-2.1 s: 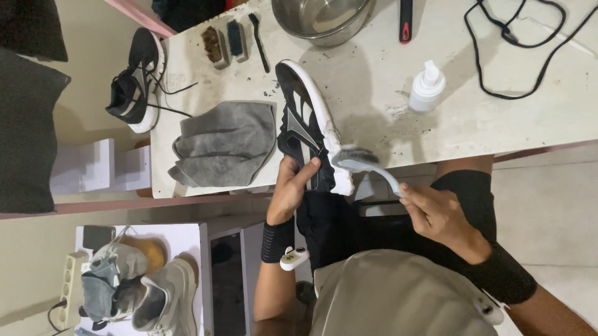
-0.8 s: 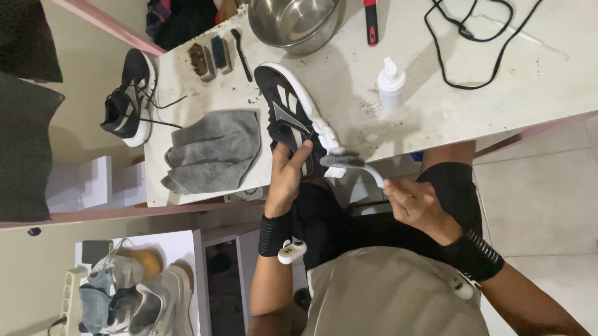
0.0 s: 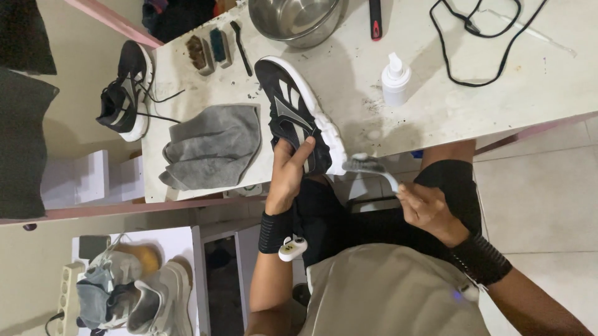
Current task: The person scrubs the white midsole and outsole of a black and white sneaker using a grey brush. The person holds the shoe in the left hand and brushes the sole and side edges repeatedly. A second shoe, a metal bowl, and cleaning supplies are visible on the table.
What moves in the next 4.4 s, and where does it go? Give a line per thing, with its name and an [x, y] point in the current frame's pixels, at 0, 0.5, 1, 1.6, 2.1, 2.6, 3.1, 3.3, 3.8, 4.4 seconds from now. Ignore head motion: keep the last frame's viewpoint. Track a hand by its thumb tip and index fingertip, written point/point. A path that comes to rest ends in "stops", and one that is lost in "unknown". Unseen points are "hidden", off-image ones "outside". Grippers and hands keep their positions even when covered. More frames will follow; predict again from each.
black and white sneaker: [297, 116] [297, 116] [295, 115] [302, 114] [301, 114] [297, 114] [292, 118] [292, 119] [293, 125] [295, 130]
grey long-handled brush: [384, 175] [376, 163] [374, 167] [370, 159] [375, 157] [377, 149] [357, 128] [374, 147] [353, 132] [345, 134]
left hand: [309, 138]/[309, 126] [307, 138]/[310, 126] [309, 138]/[309, 124] [311, 136]/[308, 127] [310, 136]/[307, 127] [311, 141]/[310, 130] [308, 140]/[311, 140] [309, 141]/[303, 150] [305, 152]/[289, 168] [301, 164]/[307, 154]
right hand: [403, 188]/[388, 185] [395, 178]/[383, 173] [393, 185]/[382, 179] [394, 179]/[386, 170] [396, 185]/[391, 173] [399, 182]/[394, 166] [392, 162]/[379, 144] [415, 184]/[401, 162] [388, 165]/[374, 147] [371, 163]/[363, 154]

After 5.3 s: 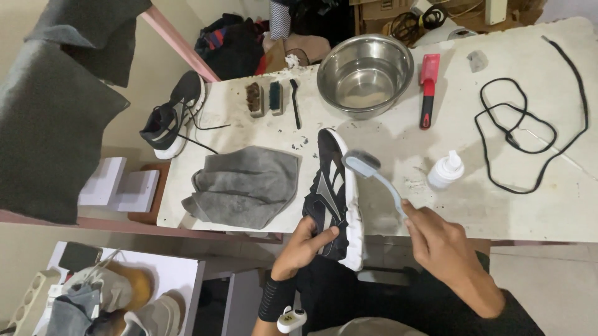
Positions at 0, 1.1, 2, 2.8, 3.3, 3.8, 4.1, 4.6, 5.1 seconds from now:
black and white sneaker: [335, 198] [329, 202] [329, 204] [327, 203] [322, 203] [326, 197] [328, 186] stops
grey long-handled brush: [386, 184] [371, 148] [374, 153] [381, 165] [373, 179] [375, 208] [380, 210] [378, 204] [387, 210]
left hand: [338, 227]/[320, 238] [324, 235]/[332, 229] [324, 237]/[328, 241] [325, 234]/[328, 240] [315, 235]/[320, 223] [323, 225]/[329, 210] [325, 211]/[331, 197] [327, 212]/[332, 198] [329, 213]/[335, 205]
right hand: [410, 224]/[402, 204] [391, 182]/[382, 169] [400, 183]/[388, 174] [406, 196]/[392, 182] [395, 212]/[382, 200] [402, 241]/[389, 226] [400, 243]/[393, 229] [397, 233]/[389, 221] [408, 246]/[403, 232]

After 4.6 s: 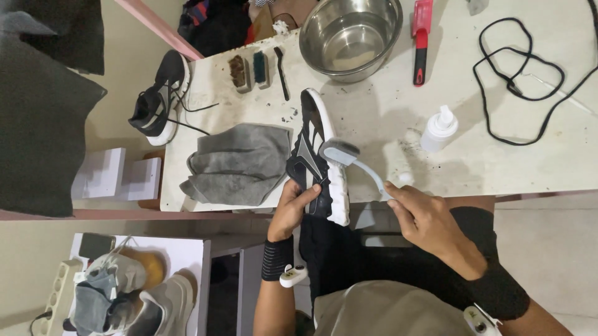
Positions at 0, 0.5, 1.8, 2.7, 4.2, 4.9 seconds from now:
black and white sneaker: [320, 157] [321, 155] [321, 155] [321, 155] [337, 152] [331, 148]
grey long-handled brush: [369, 172] [380, 177] [376, 174] [378, 179] [418, 189] [418, 202]
left hand: [318, 184]/[323, 169] [321, 185]/[326, 176] [320, 186]/[326, 176] [320, 186]/[328, 174] [358, 181]/[330, 161] [358, 176]/[333, 149]
right hand: [390, 199]/[381, 187] [402, 211]/[396, 197] [396, 205]/[390, 191] [403, 213]/[396, 198] [433, 227]/[432, 213] [440, 245]/[438, 221]

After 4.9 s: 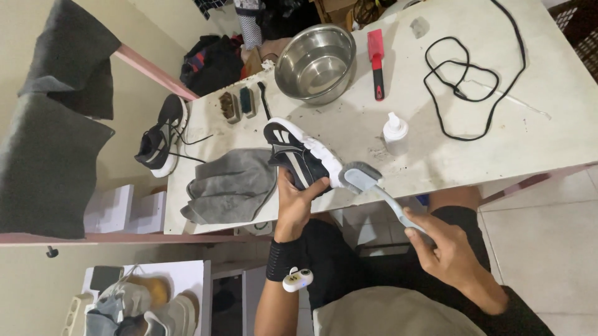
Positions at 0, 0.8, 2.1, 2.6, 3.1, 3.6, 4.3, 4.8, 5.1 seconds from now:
grey long-handled brush: [387, 198] [384, 203] [387, 204] [376, 192] [370, 186] [373, 194] [362, 180] [378, 200] [352, 190]
left hand: [327, 178]/[305, 157] [322, 183]/[301, 163] [326, 181]/[305, 160] [324, 181]/[304, 162] [326, 180]/[306, 163] [329, 181]/[308, 160] [323, 178]/[301, 160] [324, 182]/[303, 163] [316, 185]/[299, 161]
right hand: [411, 235]/[406, 213] [407, 235]/[402, 217] [409, 240]/[406, 219] [398, 226]/[395, 209] [394, 217]/[389, 203] [396, 225]/[391, 207] [388, 209]/[380, 194] [402, 232]/[396, 216] [382, 212]/[373, 198]

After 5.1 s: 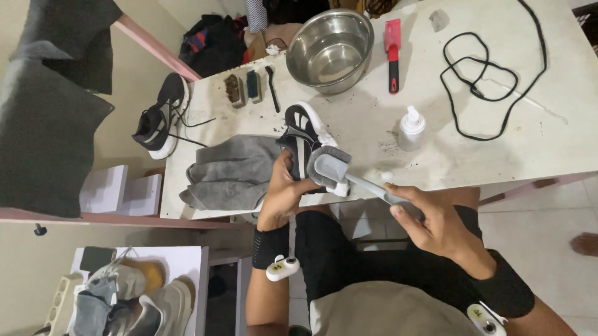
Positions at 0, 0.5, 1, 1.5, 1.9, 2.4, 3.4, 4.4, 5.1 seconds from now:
black and white sneaker: [306, 146] [305, 153] [307, 149] [303, 148] [305, 148] [310, 147] [310, 147] [314, 143] [321, 146]
grey long-handled brush: [364, 185] [381, 187] [387, 192] [393, 191] [377, 173] [393, 191] [390, 187] [374, 176] [379, 180]
left hand: [329, 177]/[311, 151] [327, 183]/[311, 155] [327, 176]/[311, 150] [317, 170]/[304, 146] [324, 173]/[308, 148] [329, 171]/[314, 146] [329, 171]/[313, 146] [328, 167]/[313, 149] [336, 164]/[321, 150]
right hand: [395, 209]/[386, 194] [408, 211]/[403, 195] [411, 215]/[408, 200] [419, 215]/[416, 195] [408, 199]/[403, 182] [419, 214]/[415, 198] [414, 209]/[410, 193] [408, 201]/[400, 188] [416, 205]/[403, 191]

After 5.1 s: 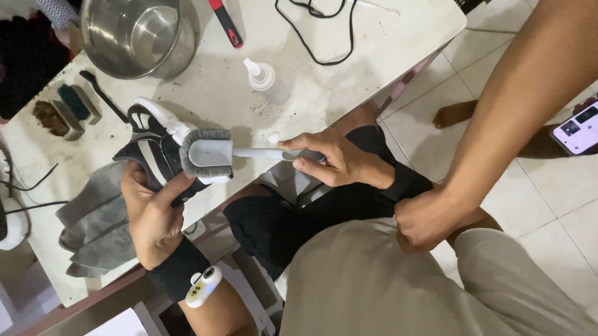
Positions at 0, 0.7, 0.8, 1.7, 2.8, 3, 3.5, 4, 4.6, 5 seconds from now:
black and white sneaker: [163, 149] [164, 149] [163, 151] [158, 149] [174, 152] [167, 155] [167, 156] [157, 153] [184, 159] [193, 152]
grey long-handled brush: [250, 153] [250, 153] [249, 155] [265, 149] [271, 143] [268, 147] [259, 141] [266, 141] [294, 171] [311, 172]
left hand: [193, 161]/[169, 153] [195, 162]/[170, 154] [195, 163]/[169, 155] [197, 168]/[165, 148] [225, 179]/[197, 143] [212, 182]/[180, 143] [208, 183]/[177, 150] [187, 171]/[159, 143] [236, 203]/[213, 182] [245, 194]/[212, 158]
right hand: [299, 160]/[280, 152] [297, 162]/[281, 154] [297, 162]/[281, 155] [300, 160]/[287, 151] [304, 155]/[293, 141] [302, 161]/[291, 146] [293, 155]/[284, 140] [302, 157]/[290, 137] [325, 183]/[314, 167] [334, 184]/[326, 174]

